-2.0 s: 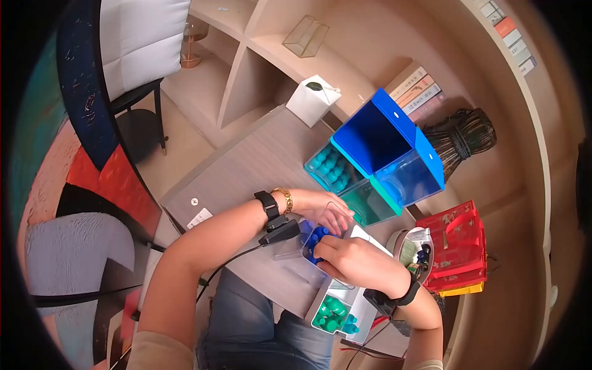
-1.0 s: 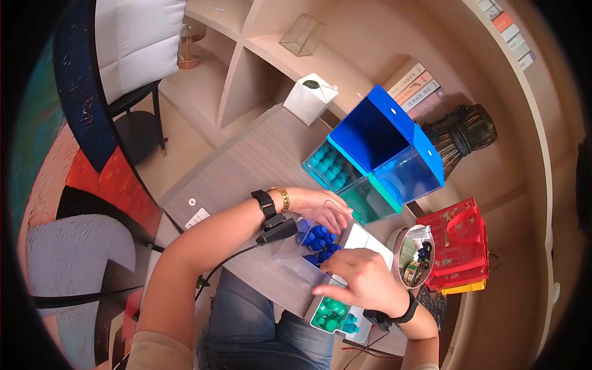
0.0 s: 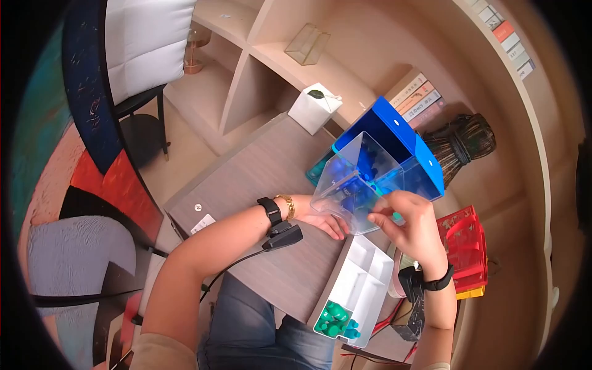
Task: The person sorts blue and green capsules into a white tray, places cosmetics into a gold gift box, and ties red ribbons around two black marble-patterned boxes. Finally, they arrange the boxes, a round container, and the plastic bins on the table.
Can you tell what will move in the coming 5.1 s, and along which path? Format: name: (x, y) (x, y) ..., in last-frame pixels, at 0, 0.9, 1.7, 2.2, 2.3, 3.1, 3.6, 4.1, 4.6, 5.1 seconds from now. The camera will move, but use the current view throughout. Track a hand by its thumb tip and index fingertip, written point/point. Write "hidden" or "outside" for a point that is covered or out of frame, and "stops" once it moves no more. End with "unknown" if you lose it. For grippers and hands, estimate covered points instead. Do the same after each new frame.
clear drawer of dark blue bin: (356, 183) (362, 165) (365, 159) (366, 156) (367, 155) (371, 147) stops
left hand: (342, 210)/(351, 222) (352, 216)/(352, 227) (352, 217)/(351, 227) (352, 217)/(351, 227) (353, 217)/(351, 227) (352, 219)/(351, 227) (351, 218)/(352, 227) (353, 220)/(355, 225) (359, 204)/(364, 215) (361, 206)/(368, 217)
right hand: (374, 219)/(383, 210) (379, 196)/(388, 192) (385, 175)/(398, 172) (380, 168)/(393, 119) (380, 165)/(395, 119) (395, 156)/(405, 129) (387, 266)/(386, 262) (370, 289)/(373, 284) (369, 296)/(372, 293) (371, 295)/(375, 291)

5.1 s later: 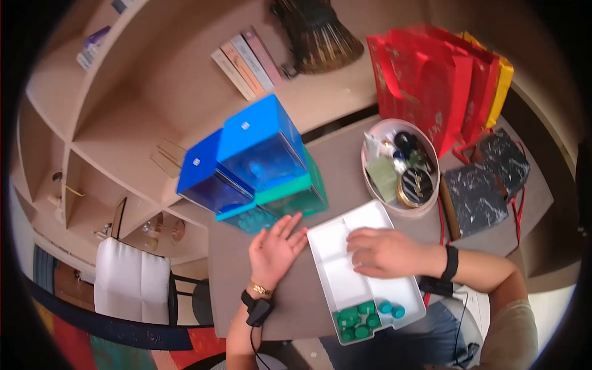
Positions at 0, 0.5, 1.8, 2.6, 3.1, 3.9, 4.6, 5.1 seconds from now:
clear drawer of teal bin: (248, 220) (248, 220) (250, 233) (251, 239) (247, 239) (247, 220) stops
pair of teal capsules: (392, 309) (392, 309) (366, 296) (240, 231) hidden hidden hidden hidden
handful of green capsules: (360, 320) (360, 320) (360, 320) (360, 320) (360, 320) (350, 330) (348, 321) (348, 319)
left hand: (264, 228)/(289, 216) (270, 230)/(276, 227) (249, 259)/(253, 256) (248, 264)/(245, 257) (249, 263)/(246, 254) (241, 231)/(248, 226) (282, 235)/(271, 216) (281, 233)/(272, 220)
right hand: (361, 271)/(364, 263) (362, 271)/(364, 261) (384, 303)/(374, 295) (250, 238)/(240, 230) (256, 247)/(252, 241) (356, 353)/(332, 332) (343, 339)/(331, 324) (345, 334)/(345, 328)

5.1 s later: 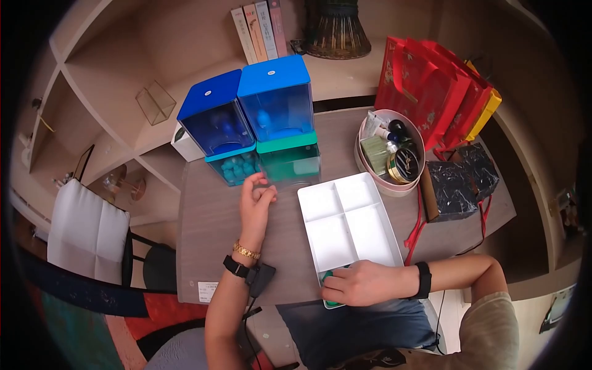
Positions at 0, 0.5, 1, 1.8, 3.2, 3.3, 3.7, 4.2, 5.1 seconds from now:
handful of green capsules: (333, 284) (337, 283) (353, 269) (274, 165) (295, 171) stops
handful of green capsules: (331, 301) (331, 301) (331, 301) (331, 301) (329, 299) (329, 301) (332, 301) (334, 300) (298, 196)
right hand: (334, 297)/(336, 289) (333, 295)/(337, 290) (339, 269)/(352, 268) (265, 170)/(269, 165) (340, 308)/(331, 292) (339, 312)/(332, 293) (335, 314)/(333, 293) (332, 317)/(332, 295) (291, 215)/(288, 190)

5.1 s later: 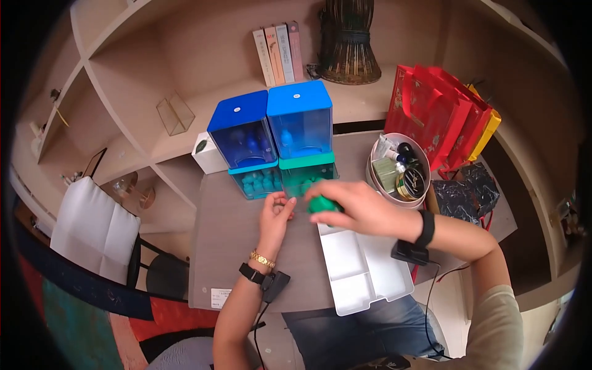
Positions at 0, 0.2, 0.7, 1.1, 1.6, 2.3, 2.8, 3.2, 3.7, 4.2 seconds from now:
handful of green capsules: (323, 205) (290, 170) (281, 179) (288, 180) hidden hidden hidden hidden (298, 183) (298, 183)
left hand: (293, 199)/(287, 194) (294, 199)/(287, 195) (297, 201)/(288, 196) (299, 203)/(289, 197) (300, 202)/(289, 196) (299, 203)/(290, 195) (299, 204)/(289, 196) (300, 203)/(289, 197) (299, 202)/(289, 197) (297, 203)/(294, 210)
right hand: (315, 222)/(314, 200) (285, 185)/(286, 166) (278, 187)/(278, 173) (283, 190)/(285, 178) (283, 189)/(304, 192) (277, 187)/(298, 200) (275, 194)/(296, 206) (282, 202)/(298, 200) (322, 214)/(320, 205) (317, 194)/(319, 183)

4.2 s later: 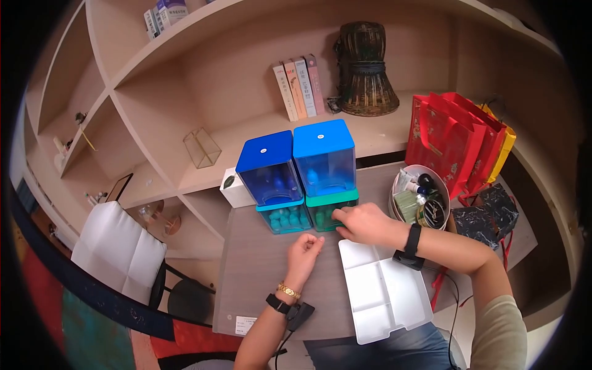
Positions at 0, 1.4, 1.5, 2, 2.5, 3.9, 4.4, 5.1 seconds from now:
white divided tray: (383, 288) (367, 280) (363, 282) (297, 283) (299, 267) (284, 271) stops
left hand: (322, 238)/(319, 245) (327, 260)/(339, 244) (323, 263)/(328, 251) (276, 307)/(259, 302) (319, 298)/(304, 283) (406, 269)/(405, 267) (411, 256)/(413, 255) (415, 262)/(413, 267)
right hand: (341, 230)/(342, 219) (381, 263)/(376, 238) (379, 262)/(375, 238) (385, 249)/(377, 242) (386, 245)/(379, 244) (390, 249)/(382, 256) (392, 240)/(381, 250) (389, 247)/(377, 253)

